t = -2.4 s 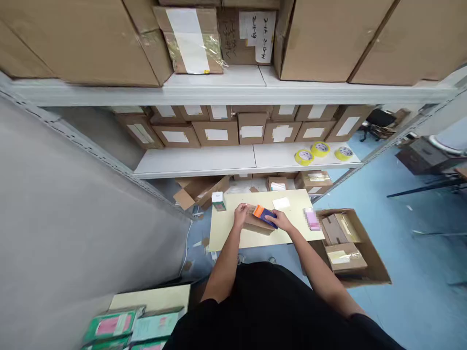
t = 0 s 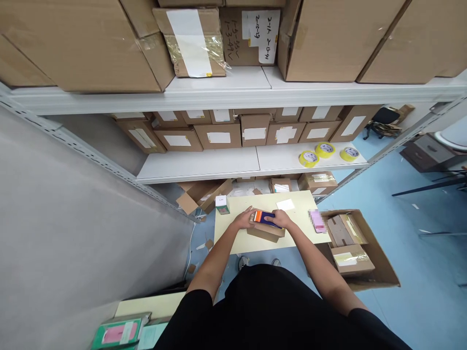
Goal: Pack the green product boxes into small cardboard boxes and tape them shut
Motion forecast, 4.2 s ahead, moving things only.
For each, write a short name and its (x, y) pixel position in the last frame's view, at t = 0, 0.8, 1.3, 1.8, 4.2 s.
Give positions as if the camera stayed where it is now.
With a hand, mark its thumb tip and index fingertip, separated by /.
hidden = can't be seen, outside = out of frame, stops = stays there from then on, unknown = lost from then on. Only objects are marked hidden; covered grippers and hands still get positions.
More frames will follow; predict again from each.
small cardboard box: (265, 229) (267, 222) (270, 222) (271, 222) (266, 213)
orange and blue tape dispenser: (265, 218) (289, 221) (310, 226) (294, 227) (303, 227)
right hand: (264, 217)/(270, 219) (286, 220)/(293, 223) (310, 227)/(317, 228) (284, 225)/(290, 224) (278, 224)/(282, 213)

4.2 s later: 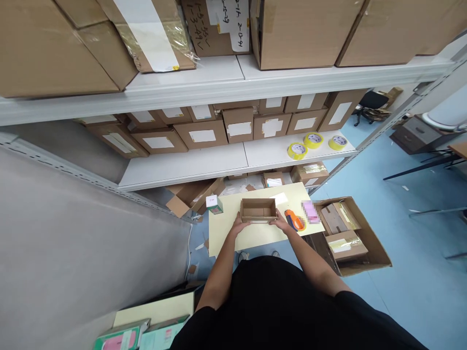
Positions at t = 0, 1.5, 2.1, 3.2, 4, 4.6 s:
small cardboard box: (258, 210) (263, 221) (245, 279) outside outside outside
left hand: (250, 219)/(241, 209) (261, 240)/(261, 239) (247, 306)/(246, 303) outside outside outside
right hand: (271, 220)/(275, 208) (263, 214)/(260, 201) (236, 263)/(241, 260) outside outside outside

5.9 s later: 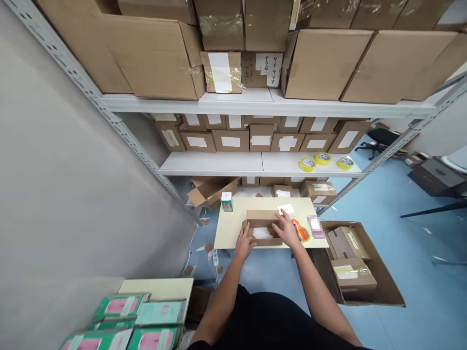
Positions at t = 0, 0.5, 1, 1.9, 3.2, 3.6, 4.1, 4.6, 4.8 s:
small cardboard box: (263, 229) (260, 215) (258, 218) (258, 218) (258, 218) (259, 219) (259, 217) (259, 222) (254, 233)
green product box: (227, 201) (227, 201) (221, 202) (257, 207) (258, 221) (255, 220) (256, 217) (258, 226) (252, 236)
white padding piece: (262, 233) (250, 217) (254, 217) (254, 217) hidden hidden hidden hidden hidden
left hand: (255, 244)/(255, 240) (239, 216)/(241, 209) (221, 197)/(216, 193) (244, 201)/(243, 198) (252, 232)/(249, 225) (251, 232)/(249, 226) (250, 232)/(248, 226) (251, 239)/(253, 237) (247, 253)/(250, 250)
right hand: (274, 224)/(274, 214) (241, 203)/(244, 197) (222, 196)/(222, 196) (267, 202)/(268, 201) (272, 216)/(270, 212) (267, 225)/(260, 214) (266, 219)/(263, 206) (267, 219)/(265, 207) (259, 224)/(255, 212)

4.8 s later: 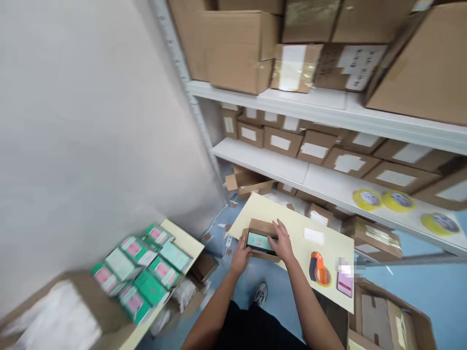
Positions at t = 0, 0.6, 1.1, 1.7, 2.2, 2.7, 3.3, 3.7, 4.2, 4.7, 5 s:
small cardboard box: (263, 241) (168, 317) outside outside outside (196, 304) (276, 245) (282, 232) stops
green product box: (260, 242) (168, 320) outside outside outside (209, 313) (284, 250) (291, 238) stops
white padding piece: hidden hidden hidden outside outside (189, 305) (270, 242) (279, 227) (278, 225) (280, 228) (282, 231)
left hand: (249, 255)/(252, 254) (166, 349)/(170, 344) outside outside outside (185, 336)/(188, 331) (259, 256)/(262, 255) (266, 238)/(270, 234) (282, 238)/(287, 233) (268, 231)/(268, 221) (265, 244)/(271, 231)
right hand: (270, 236)/(272, 222) (166, 300)/(160, 283) outside outside outside (205, 313)/(202, 297) (293, 254)/(295, 241) (295, 245)/(299, 233) (295, 247)/(301, 238) (299, 249)/(311, 246) (289, 247)/(299, 240)

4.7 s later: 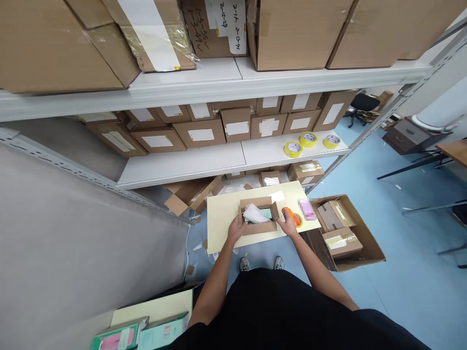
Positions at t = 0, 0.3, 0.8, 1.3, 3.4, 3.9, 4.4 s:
orange and blue tape dispenser: (293, 217) (293, 217) (293, 217) (293, 217) (267, 204) (269, 213) hidden
left hand: (246, 224)/(241, 215) (250, 236)/(248, 221) (247, 236)/(248, 223) (246, 218)/(240, 205) (256, 230)/(248, 215) (257, 202)/(257, 204) (268, 213)/(268, 213)
right hand: (276, 217)/(282, 208) (269, 223)/(272, 210) (271, 228)/(268, 218) (274, 216)/(278, 212) (269, 210)/(267, 209) (270, 221)/(271, 217) unknown

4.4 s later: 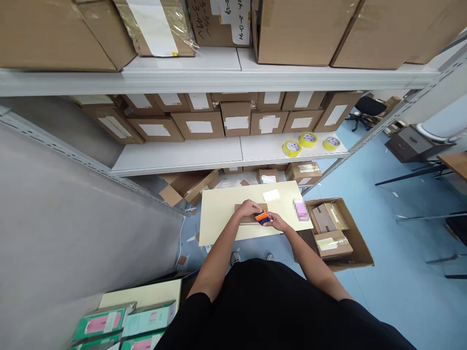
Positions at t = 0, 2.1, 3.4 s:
orange and blue tape dispenser: hidden (245, 210) (278, 212)

